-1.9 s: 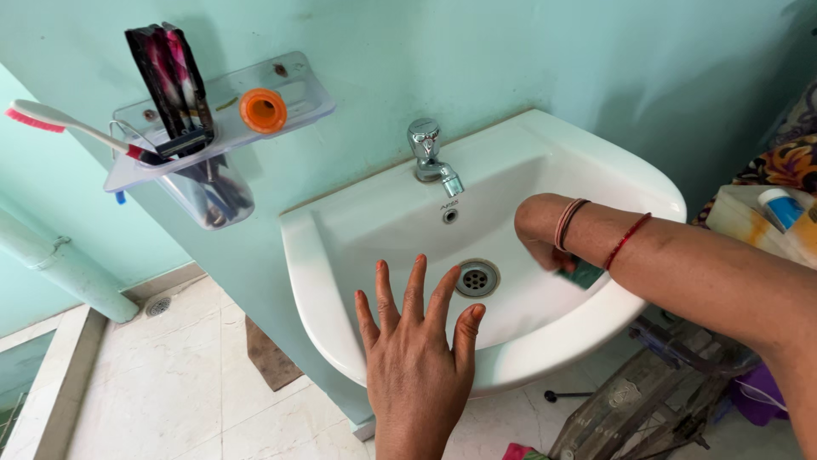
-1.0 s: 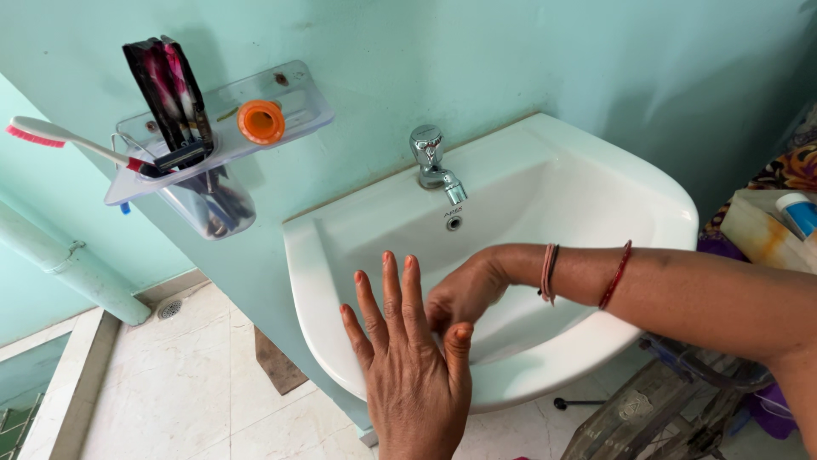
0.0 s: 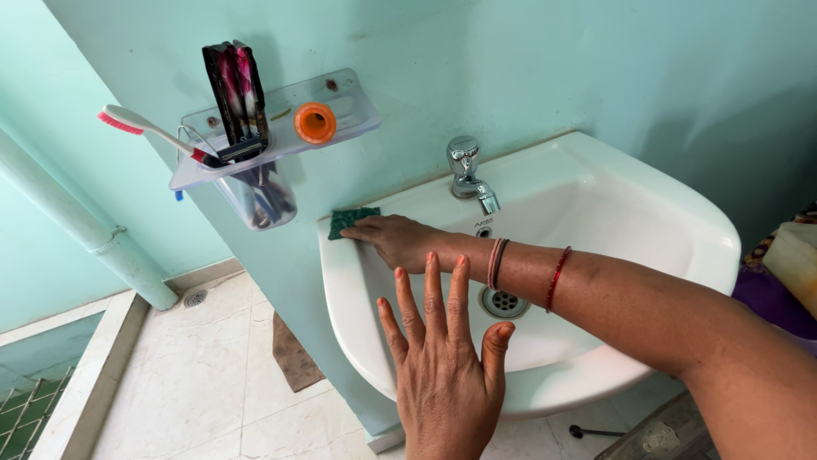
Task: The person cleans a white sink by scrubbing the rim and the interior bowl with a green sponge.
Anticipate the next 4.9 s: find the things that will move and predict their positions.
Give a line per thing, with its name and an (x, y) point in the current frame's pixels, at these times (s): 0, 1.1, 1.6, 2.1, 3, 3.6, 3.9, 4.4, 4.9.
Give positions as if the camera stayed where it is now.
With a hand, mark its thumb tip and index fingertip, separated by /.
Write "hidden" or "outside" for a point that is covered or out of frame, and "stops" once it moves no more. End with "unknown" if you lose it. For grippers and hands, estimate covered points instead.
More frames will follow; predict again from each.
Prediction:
green scouring sponge: (352, 222) (437, 387) (667, 312) (616, 193) (510, 200) (554, 232) (494, 265) (400, 253) (426, 195)
left hand: (506, 324)/(457, 263) (396, 351)/(385, 287) (470, 311)/(446, 269) (511, 321)/(481, 273) (510, 331)/(483, 281) (508, 325)/(482, 281) (510, 325)/(485, 288) (510, 324)/(486, 294) (503, 320)/(486, 298)
right hand: (383, 246)/(343, 231) (441, 386)/(434, 408) (674, 322)/(672, 330) (623, 189)/(609, 194) (504, 204)/(499, 198) (547, 230)/(557, 225) (504, 264)/(492, 264) (437, 272)/(400, 260) (454, 223)/(441, 210)

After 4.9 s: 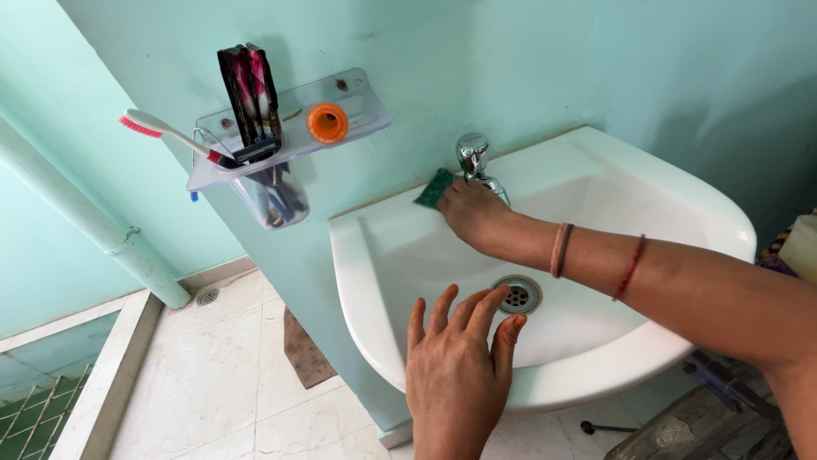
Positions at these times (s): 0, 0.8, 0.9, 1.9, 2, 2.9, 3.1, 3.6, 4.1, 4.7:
green scouring sponge: (437, 190) (348, 233) (347, 245) (596, 383) (636, 364) (620, 168) (584, 151) (590, 134) (688, 186) (712, 287)
left hand: (519, 315)/(501, 293) (527, 323)/(506, 287) (523, 324)/(506, 290) (497, 328)/(481, 298) (502, 312)/(485, 285) (505, 313)/(493, 287) (505, 311)/(493, 282) (504, 314)/(496, 283) (507, 317)/(496, 291) (509, 317)/(497, 291)
right hand: (465, 219)/(451, 206) (371, 229)/(346, 237) (371, 235)/(344, 247) (599, 372)/(596, 395) (642, 360)/(637, 378) (631, 156)/(609, 166) (600, 139)/(582, 148) (618, 129)/(581, 128) (708, 192)/(681, 182) (714, 286)/(687, 276)

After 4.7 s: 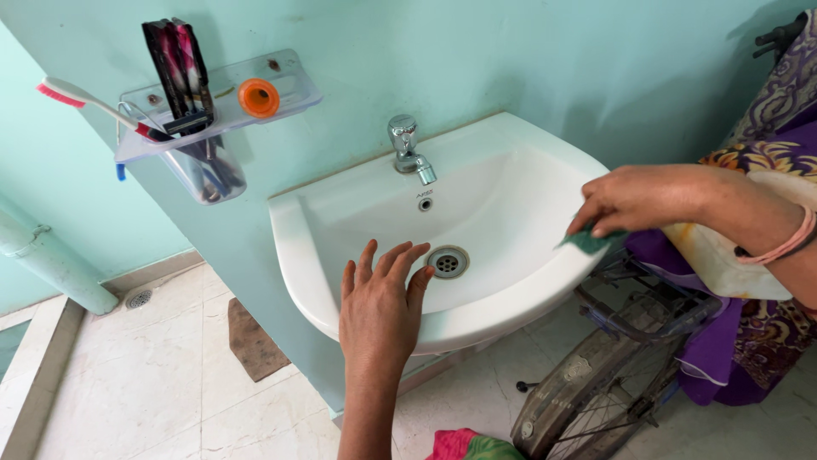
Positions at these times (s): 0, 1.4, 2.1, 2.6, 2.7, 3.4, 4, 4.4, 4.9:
green scouring sponge: (588, 239) (477, 226) (533, 264) (532, 261) (527, 271) (500, 143) (497, 143) (443, 163) (458, 180)
right hand: (589, 238)/(572, 233) (491, 220)/(476, 220) (534, 267)/(526, 271) (539, 264)/(514, 267) (541, 267)/(521, 269) (511, 148)/(508, 141) (504, 143)/(481, 135) (444, 170)/(420, 158) (461, 190)/(450, 173)

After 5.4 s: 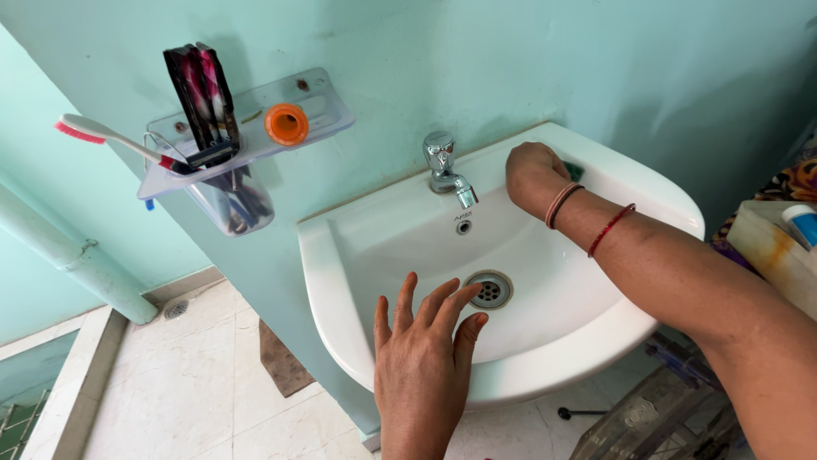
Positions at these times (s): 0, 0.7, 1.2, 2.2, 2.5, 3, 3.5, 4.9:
green scouring sponge: (572, 170) (492, 228) (521, 227) (437, 246) (430, 230) (408, 193) (322, 222) (424, 232)
left hand: (483, 316)/(471, 287) (482, 319)/(476, 303) (484, 314)/(472, 323) (489, 318)/(473, 369) (490, 320)/(472, 371) (492, 319)/(473, 366) (496, 320)/(477, 368) (499, 322)/(477, 302)
right hand: (557, 199)/(552, 186) (508, 220)/(499, 224) (521, 216)/(524, 214) (457, 253)/(442, 244) (446, 252)/(432, 238) (408, 226)/(408, 202) (331, 236)/(319, 223) (433, 217)/(433, 215)

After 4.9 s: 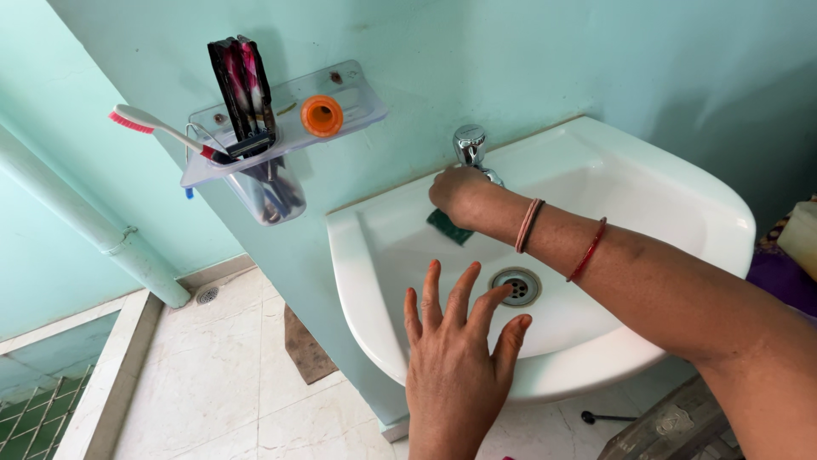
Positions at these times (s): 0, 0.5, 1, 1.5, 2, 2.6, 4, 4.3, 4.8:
green scouring sponge: (449, 226) (392, 268) (473, 354) (419, 292) (468, 354) (492, 250) (543, 221) (500, 224) (609, 185)
left hand: (527, 319)/(504, 298) (528, 313)/(486, 260) (437, 344)/(374, 273) (396, 372)/(361, 280) (409, 347)/(419, 271) (447, 341)/(453, 273) (471, 324)/(451, 262) (482, 322)/(459, 267) (515, 324)/(492, 294)
right hand: (459, 211)/(459, 209) (405, 261)/(393, 261) (449, 355)/(448, 353) (432, 304)/(415, 288) (459, 348)/(450, 348) (481, 293)/(480, 287) (542, 218)/(548, 205) (509, 214)/(501, 213) (580, 218)/(578, 204)

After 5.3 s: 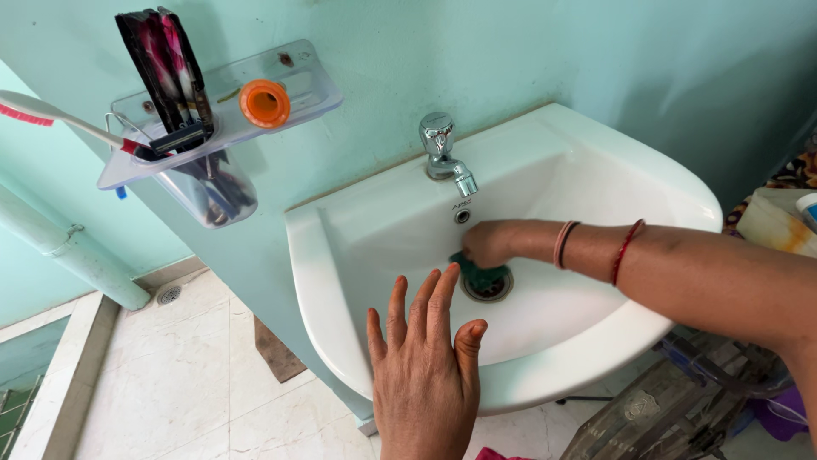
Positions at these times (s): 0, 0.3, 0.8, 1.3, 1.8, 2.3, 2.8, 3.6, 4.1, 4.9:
green scouring sponge: (477, 271) (472, 304) (511, 263) (433, 283) (485, 364) (553, 322) (500, 363) (474, 423) (688, 241) (541, 124)
left hand: (479, 322)/(448, 272) (483, 322)/(453, 277) (492, 328)/(458, 285) (456, 333)/(442, 272) (454, 334)/(436, 276) (468, 335)/(447, 280) (443, 346)/(422, 274) (436, 352)/(436, 274) (458, 345)/(451, 280) (471, 339)/(460, 279)
right hand: (482, 259)/(484, 263) (453, 300)/(455, 295) (509, 258)/(506, 255) (444, 300)/(456, 295) (461, 366)/(456, 365) (522, 331)/(546, 322) (466, 364)/(484, 366) (493, 445)/(462, 400) (706, 243)/(668, 223) (554, 130)/(535, 111)

